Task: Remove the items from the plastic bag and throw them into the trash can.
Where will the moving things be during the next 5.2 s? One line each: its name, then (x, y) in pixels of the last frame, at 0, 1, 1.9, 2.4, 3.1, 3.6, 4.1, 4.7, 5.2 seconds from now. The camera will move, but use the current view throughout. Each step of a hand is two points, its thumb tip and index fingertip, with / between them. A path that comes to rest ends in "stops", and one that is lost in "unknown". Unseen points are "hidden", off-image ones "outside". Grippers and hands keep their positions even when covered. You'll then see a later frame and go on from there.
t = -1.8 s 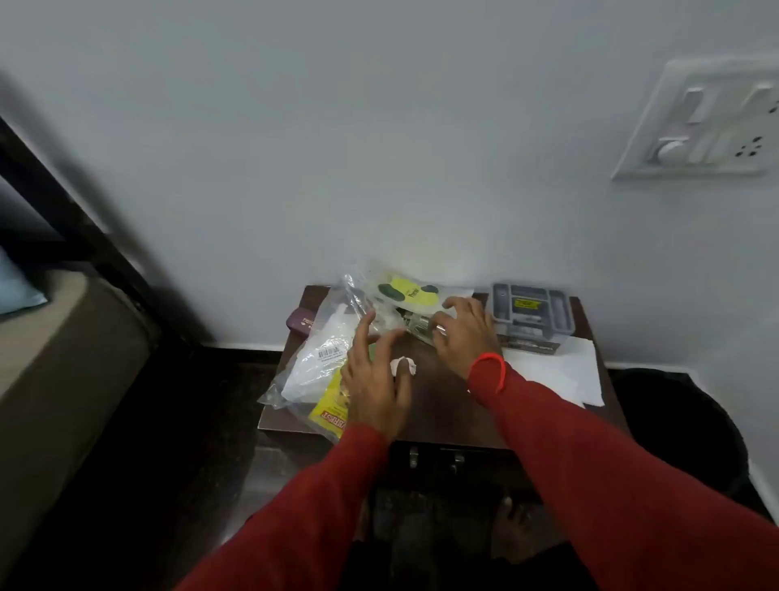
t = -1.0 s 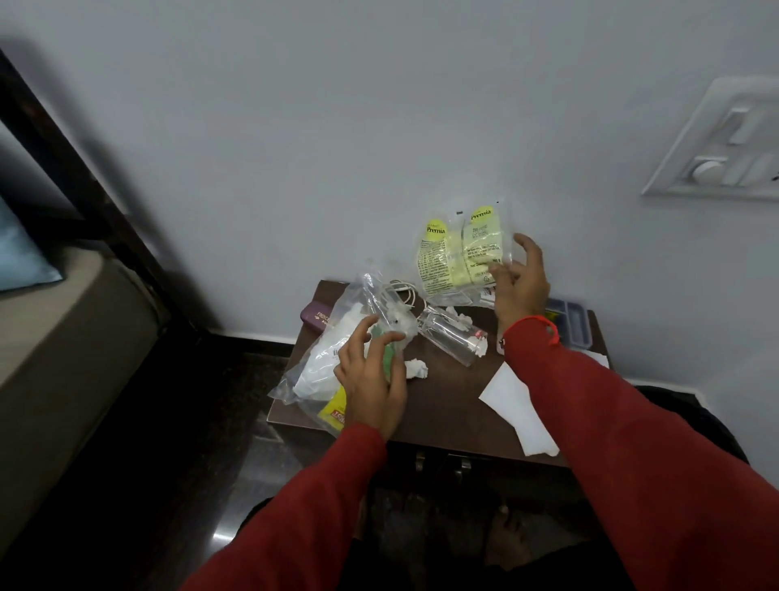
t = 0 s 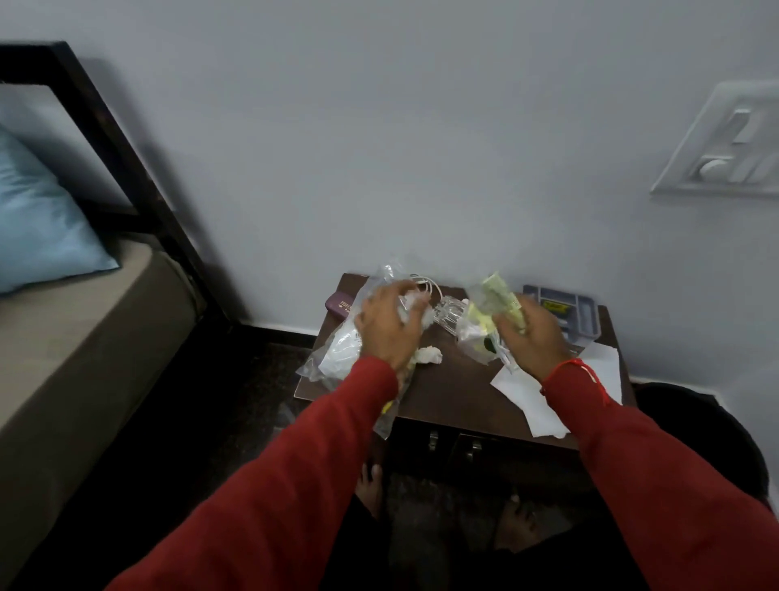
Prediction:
yellow printed plastic wrapper: (491, 317) (533, 302) (623, 281) (492, 328) (520, 333) (598, 314) outside (771, 407) (749, 429)
clear plastic bag with green contents: (359, 341) (398, 348) (457, 357) (477, 381) (510, 395) (584, 377) (767, 394) (761, 434) (748, 447)
left hand: (426, 295)/(415, 287) (368, 353)/(366, 309) (421, 352)/(424, 308) (450, 316)/(458, 316) (512, 327)/(525, 338) (544, 284)/(573, 289) (660, 335)/(669, 329) (590, 385)/(607, 395) (734, 404)/(747, 402)
right hand: (498, 314)/(495, 301) (539, 311)/(544, 274) (646, 295)/(628, 263) (519, 345)/(488, 319) (552, 336)/(548, 329) (605, 342)/(667, 258) outside outside outside

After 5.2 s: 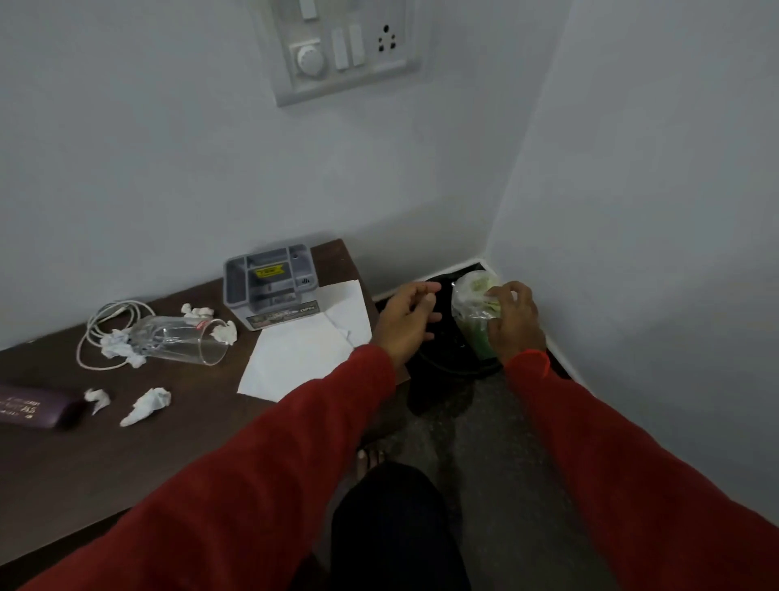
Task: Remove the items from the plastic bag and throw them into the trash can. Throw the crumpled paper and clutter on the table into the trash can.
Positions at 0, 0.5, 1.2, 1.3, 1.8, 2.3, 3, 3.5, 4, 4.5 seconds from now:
yellow printed plastic wrapper: (480, 292) (447, 337) stops
clear plastic bag with green contents: (476, 313) (445, 338) stops
long crumpled paper scrap: (146, 406) (146, 406) (146, 406) (154, 404) (148, 377) (60, 408) (83, 391) (83, 392) (104, 395) (119, 380)
small crumpled paper scrap: (97, 400) (97, 400) (97, 400) (97, 400) (97, 400) (91, 395) (43, 398) (44, 397) (61, 393) (78, 388)
crumpled white paper scrap: (121, 347) (121, 347) (121, 347) (121, 347) (121, 347) (121, 347) (92, 358) (132, 347) (66, 381) (90, 383)
left hand: (429, 296)/(440, 288) (409, 310)/(417, 298) (47, 438)/(39, 425) (46, 424)/(35, 409) (45, 398)/(68, 398) (1, 428)/outside (26, 408)/(37, 398) (30, 403)/(26, 391) (20, 391)/(47, 380) (70, 387)/(72, 373)
right hand: (499, 324)/(491, 296) (467, 310)/(469, 302) (151, 409)/(139, 411) (135, 409)/(123, 407) (102, 392)/(102, 382) (94, 394)/(82, 372) (55, 367)/(42, 367) (121, 355)/(112, 344) (29, 391)/(32, 382) (180, 287)/(153, 281)

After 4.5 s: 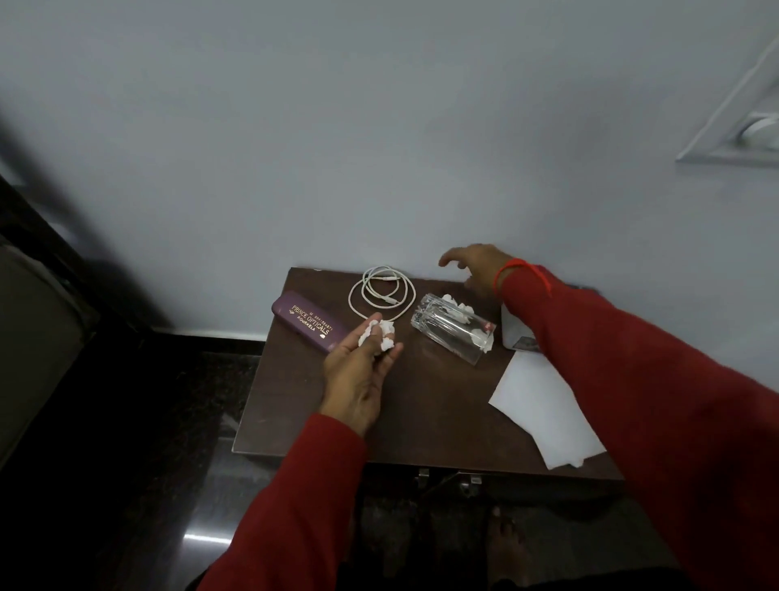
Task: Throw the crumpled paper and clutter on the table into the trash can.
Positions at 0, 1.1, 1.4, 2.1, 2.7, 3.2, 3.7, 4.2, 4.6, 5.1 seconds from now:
long crumpled paper scrap: (379, 336) (404, 363) (390, 360) (384, 358) (405, 365) (468, 384) hidden hidden hidden hidden
small crumpled paper scrap: (379, 334) (406, 355) (391, 355) (386, 354) (410, 362) (479, 383) hidden hidden hidden hidden
crumpled white paper scrap: (380, 333) (406, 349) (392, 351) (386, 350) (410, 355) (473, 373) hidden hidden hidden hidden
crumpled white paper scrap: (458, 305) (405, 335) (390, 344) (385, 343) (409, 347) (458, 361) hidden hidden hidden hidden
small crumpled paper wad: (483, 340) (483, 340) hidden hidden (465, 310) (568, 396) (762, 438) outside (751, 433) (689, 432)
clear drinking glass: (453, 328) (453, 328) (446, 326) (412, 341) stops
left hand: (384, 332)/(384, 319) (405, 339)/(414, 333) (387, 343)/(389, 337) (383, 329)/(390, 332) (409, 336)/(422, 331) (473, 336)/(497, 354) outside outside (696, 423)/(698, 411) (705, 425)/(703, 410)
right hand: (472, 281)/(445, 265) (446, 308)/(451, 290) (447, 344)/(454, 303) (467, 319)/(464, 303) (464, 308)/(472, 297) (534, 376)/(536, 340) outside/(725, 412) outside/(764, 438) (755, 440)/(743, 427) (695, 444)/(692, 420)

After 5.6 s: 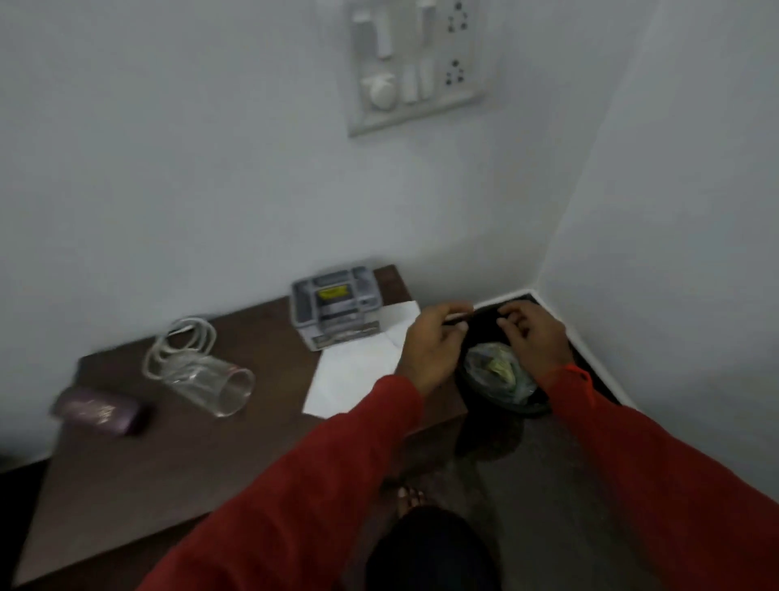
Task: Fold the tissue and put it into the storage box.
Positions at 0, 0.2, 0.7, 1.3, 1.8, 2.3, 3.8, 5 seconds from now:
stack of white tissues: (360, 366) (360, 366) (360, 366) (380, 378) (374, 381) (361, 384) (295, 399) (279, 382)
grey compartment storage box: (337, 307) (337, 307) (337, 307) (337, 307) (337, 307) (325, 305) (217, 350) (217, 350)
left hand: (458, 326)/(467, 313) (362, 354)/(373, 335) (239, 422)/(234, 392) (350, 382)/(321, 357) (360, 382)/(331, 358) (323, 334)/(293, 290) (260, 402)/(268, 383) (238, 380)/(263, 367)
right hand: (503, 321)/(502, 314) (453, 323)/(442, 315) (374, 367)/(376, 346) (373, 339)/(383, 291) (380, 356)/(398, 334) (379, 374)/(397, 344) (302, 351)/(305, 342) (308, 388)/(289, 376)

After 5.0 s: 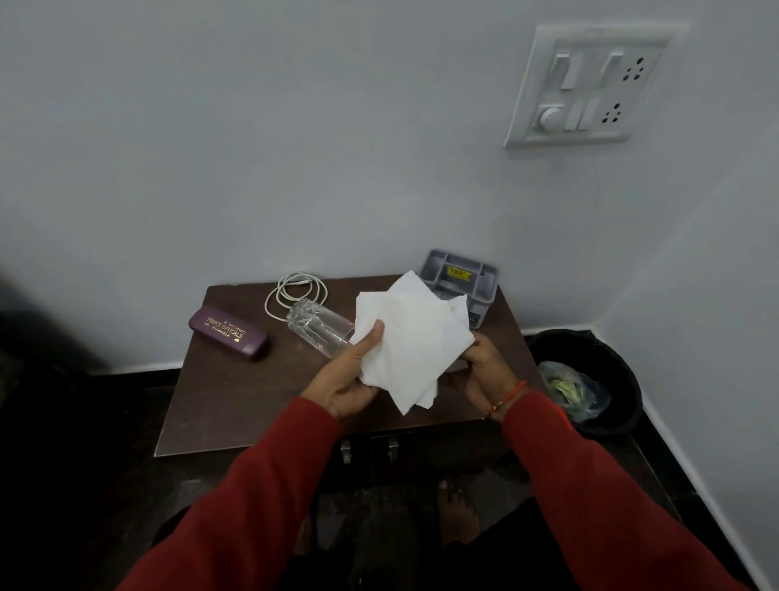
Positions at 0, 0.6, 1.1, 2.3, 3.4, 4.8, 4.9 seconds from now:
stack of white tissues: (413, 340) (404, 331) (407, 333) (407, 328) (414, 383) (412, 382) (418, 373)
left hand: (387, 327)/(395, 325) (374, 319)/(386, 317) (365, 314)/(387, 316) (378, 327)/(395, 327) (404, 358)/(411, 356) (397, 363)/(416, 317) (404, 354)/(401, 296)
right hand: (441, 349)/(430, 334) (442, 319)/(439, 316) (443, 333)/(443, 316) (444, 282)/(430, 276) (420, 347)/(419, 338) (421, 365)/(418, 353) (423, 354)/(421, 345)

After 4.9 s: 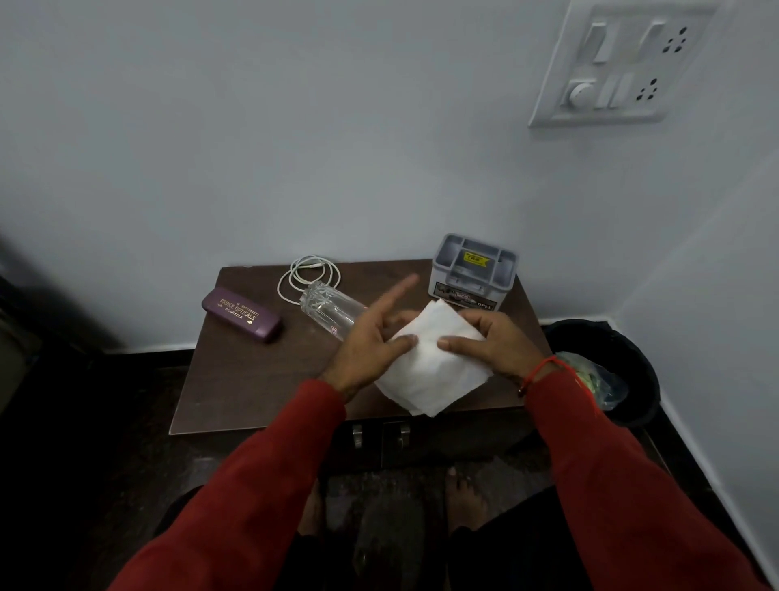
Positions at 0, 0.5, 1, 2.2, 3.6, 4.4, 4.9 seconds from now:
stack of white tissues: (433, 359) (442, 331) (441, 332) (438, 331) (514, 207) (482, 242) (484, 244)
left hand: (420, 339)/(417, 280) (418, 333)/(417, 325) (404, 325)/(409, 303) (418, 320)/(409, 304) (416, 317)/(418, 320) stops
right hand: (439, 340)/(437, 331) (461, 315)/(460, 304) (471, 325)/(479, 319) (457, 322)/(459, 310) (523, 212)/(527, 192) (489, 245)/(495, 227) (488, 245)/(496, 234)

